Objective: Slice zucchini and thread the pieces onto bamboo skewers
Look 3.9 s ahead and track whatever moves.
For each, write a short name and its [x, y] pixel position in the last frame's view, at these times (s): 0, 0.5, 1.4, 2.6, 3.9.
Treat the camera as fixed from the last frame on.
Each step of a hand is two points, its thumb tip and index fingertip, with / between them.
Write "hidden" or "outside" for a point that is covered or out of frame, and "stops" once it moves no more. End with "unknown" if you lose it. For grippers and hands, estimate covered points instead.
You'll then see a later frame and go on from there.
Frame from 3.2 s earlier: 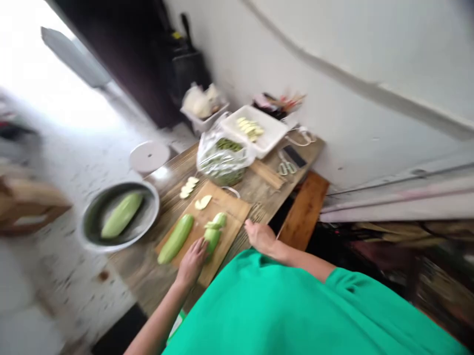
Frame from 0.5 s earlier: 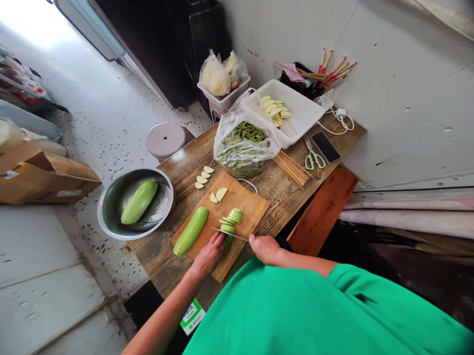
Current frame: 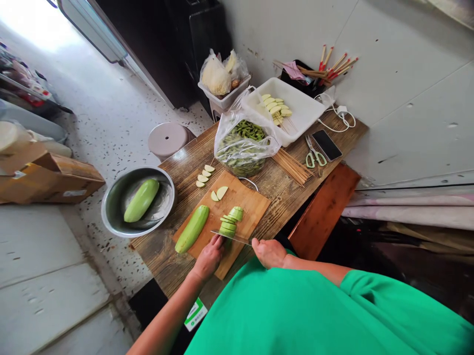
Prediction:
left hand: [223, 247]/[230, 242] [223, 248]/[228, 241] [221, 249]/[227, 241] [234, 237]/[228, 239] [220, 251]/[228, 244]

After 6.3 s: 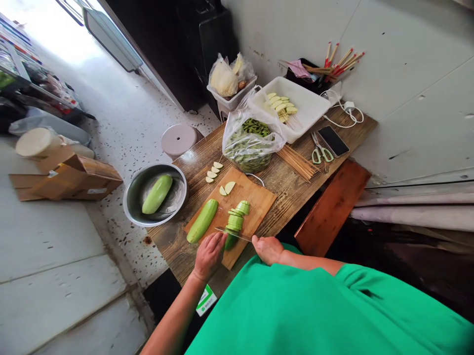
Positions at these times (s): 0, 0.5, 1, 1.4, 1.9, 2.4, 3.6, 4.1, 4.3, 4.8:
left hand: [223, 247]/[229, 237] [225, 250]/[231, 246] [226, 249]/[233, 245] [226, 249]/[233, 245] [227, 247]/[233, 238] [227, 250]/[234, 242] [228, 250]/[233, 247] [227, 250]/[235, 246] [227, 250]/[235, 246] [232, 236]/[232, 236]

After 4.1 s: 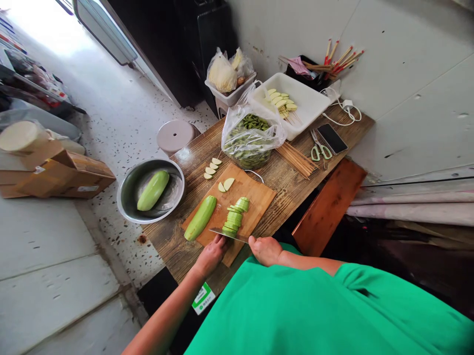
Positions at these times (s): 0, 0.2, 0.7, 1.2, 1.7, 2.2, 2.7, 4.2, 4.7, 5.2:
steel cleaver: [230, 235] [231, 235] [240, 237] [231, 236] [229, 236] [229, 237] [230, 236] [229, 241] stops
left hand: [226, 247]/[234, 243] [226, 247]/[234, 243] [232, 232]/[232, 232] [219, 251]/[225, 243] [224, 248]/[232, 244] [224, 248]/[233, 244] [223, 250]/[231, 242] [222, 251]/[228, 247] stops

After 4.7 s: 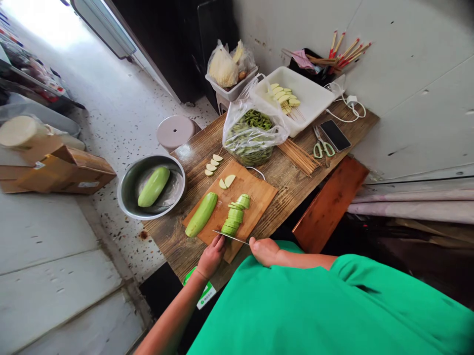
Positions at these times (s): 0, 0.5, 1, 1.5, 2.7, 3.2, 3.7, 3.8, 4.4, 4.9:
steel cleaver: [232, 237] [232, 239] [230, 241] [231, 240] [229, 245] [230, 245] [231, 242] [231, 242] [247, 233] [249, 229]
left hand: [223, 248]/[229, 241] [224, 248]/[229, 243] [224, 250]/[228, 247] [223, 250]/[230, 244] [223, 253]/[229, 249] [224, 252]/[228, 249] [223, 252]/[227, 249] [223, 252]/[228, 248] [231, 243]/[217, 233] [231, 238]/[223, 228]
right hand: [257, 248]/[255, 246] [257, 249]/[256, 249] [256, 252]/[255, 251] [257, 251]/[255, 249] [255, 253]/[255, 252] [256, 252]/[255, 252] [256, 252]/[254, 250] [256, 252]/[253, 249] [268, 235]/[269, 233] [268, 211]/[267, 212]

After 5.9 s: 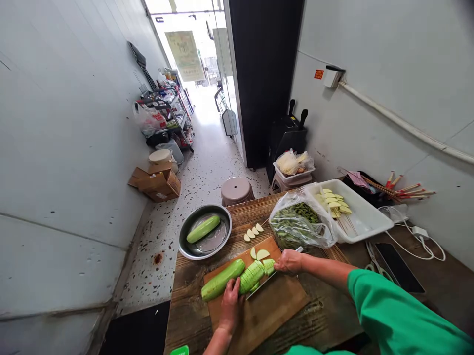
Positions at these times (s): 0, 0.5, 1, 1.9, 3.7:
steel cleaver: [262, 283] [268, 291] [272, 274] [280, 316] hidden
green zucchini half: [223, 279] [228, 274] [227, 281] [246, 323] [250, 328]
left hand: [239, 296]/[240, 279] [220, 286]/[228, 271] [226, 293]/[226, 265] [250, 335]/[257, 317] [249, 323]/[261, 316]
right hand: [282, 269]/[279, 269] [292, 281]/[293, 283] [294, 293]/[296, 294] outside unknown

